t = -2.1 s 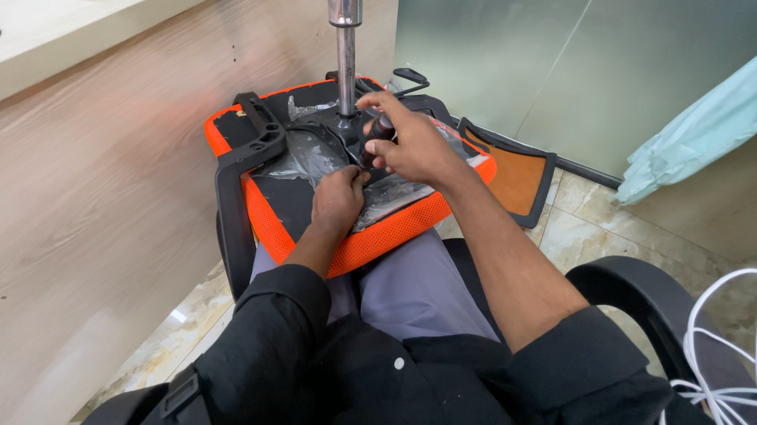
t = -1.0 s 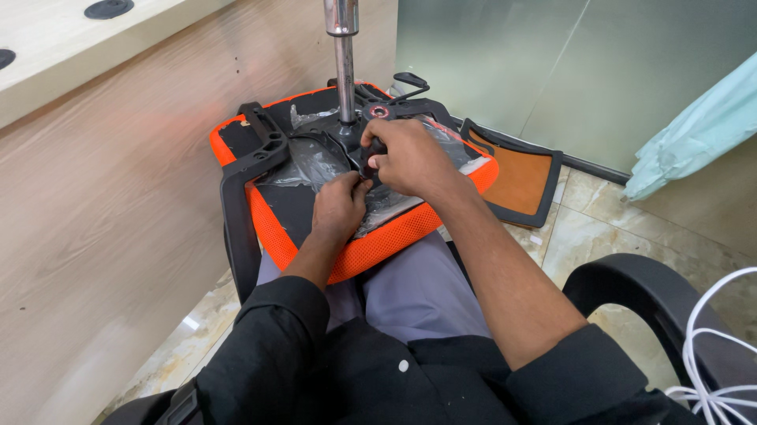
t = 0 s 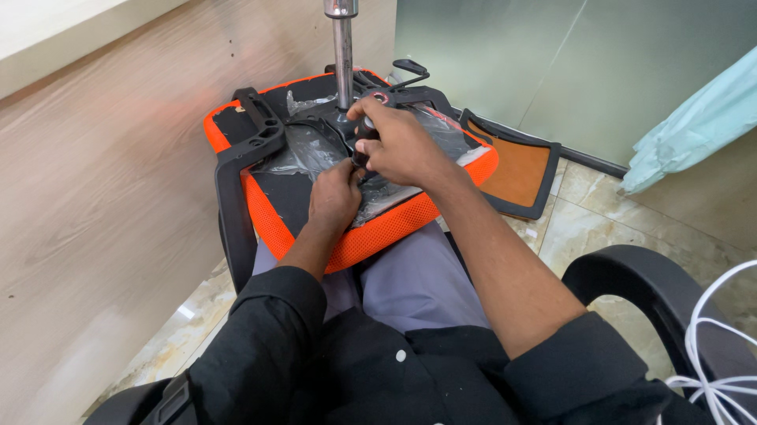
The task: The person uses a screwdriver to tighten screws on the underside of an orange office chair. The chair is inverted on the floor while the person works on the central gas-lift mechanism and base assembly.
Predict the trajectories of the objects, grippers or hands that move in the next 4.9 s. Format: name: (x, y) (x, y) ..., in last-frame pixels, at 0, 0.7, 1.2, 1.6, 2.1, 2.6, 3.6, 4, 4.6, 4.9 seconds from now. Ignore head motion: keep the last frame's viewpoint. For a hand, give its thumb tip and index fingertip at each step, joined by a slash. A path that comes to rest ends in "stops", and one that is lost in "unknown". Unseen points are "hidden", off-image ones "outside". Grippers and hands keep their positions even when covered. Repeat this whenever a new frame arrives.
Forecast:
right hand: (356, 146)/(354, 121) (362, 145)/(369, 128) (368, 137)/(398, 125) (352, 141)/(374, 116) (365, 147)/(362, 126) (364, 144)/(351, 119) (362, 149)/(354, 131) (362, 142)/(383, 119) (360, 142)/(359, 116) (367, 133)/(398, 129)

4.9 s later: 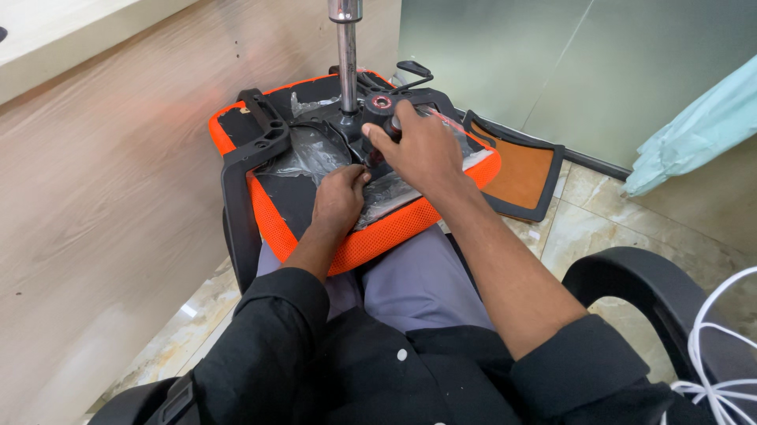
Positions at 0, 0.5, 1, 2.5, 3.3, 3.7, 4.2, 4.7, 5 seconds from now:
right hand: (372, 136)/(403, 131) (378, 148)/(392, 133) (367, 137)/(398, 129) (366, 141)/(399, 131) (361, 141)/(385, 127) (375, 148)/(370, 125) (369, 147)/(367, 114) (368, 146)/(364, 126) (367, 140)/(397, 137)

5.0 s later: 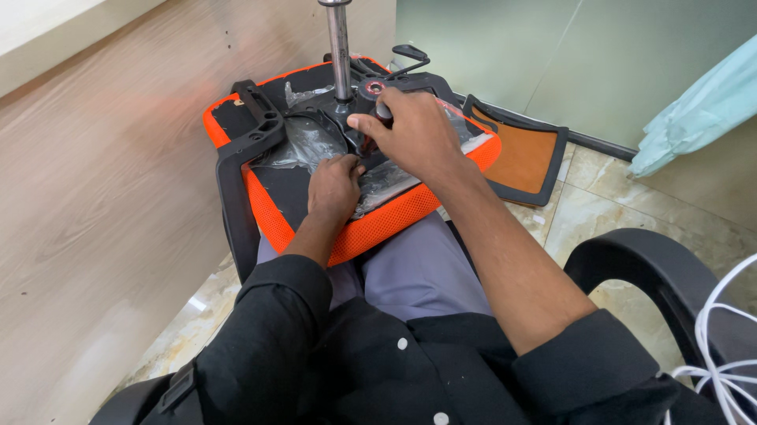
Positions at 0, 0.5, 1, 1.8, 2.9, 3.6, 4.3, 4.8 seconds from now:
right hand: (360, 127)/(391, 123) (363, 129)/(379, 117) (359, 121)/(391, 110) (359, 125)/(366, 102) (360, 126)/(391, 111) (371, 133)/(405, 126) (357, 136)/(359, 115) (365, 136)/(368, 121)

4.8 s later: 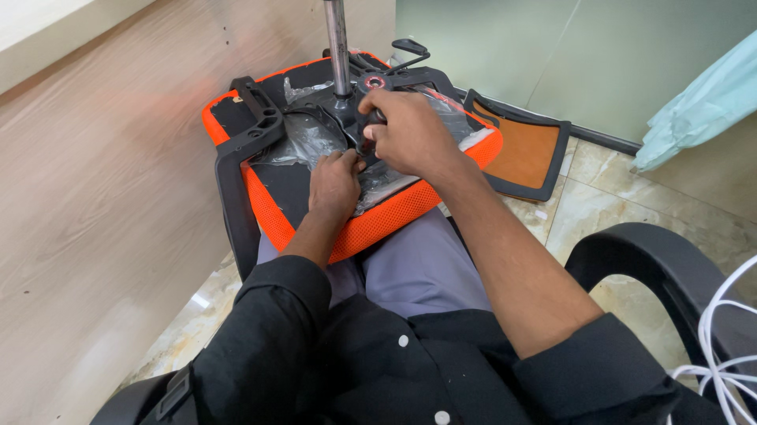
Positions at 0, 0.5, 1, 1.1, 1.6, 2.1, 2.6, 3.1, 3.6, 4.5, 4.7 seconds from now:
dark-handled screwdriver: (370, 130) (375, 126) (376, 123) (380, 122) (372, 124) (377, 123) (382, 128) (380, 143) (368, 153) (374, 155) (375, 154)
right hand: (363, 132)/(367, 117) (361, 122)/(371, 102) (363, 119)/(372, 102) (367, 117)/(390, 109) (359, 123)/(372, 101) (362, 110)/(393, 107) (365, 121)/(397, 114) (375, 129)/(411, 127) (361, 138)/(394, 131) (370, 162)/(380, 142) (373, 147)/(400, 149)

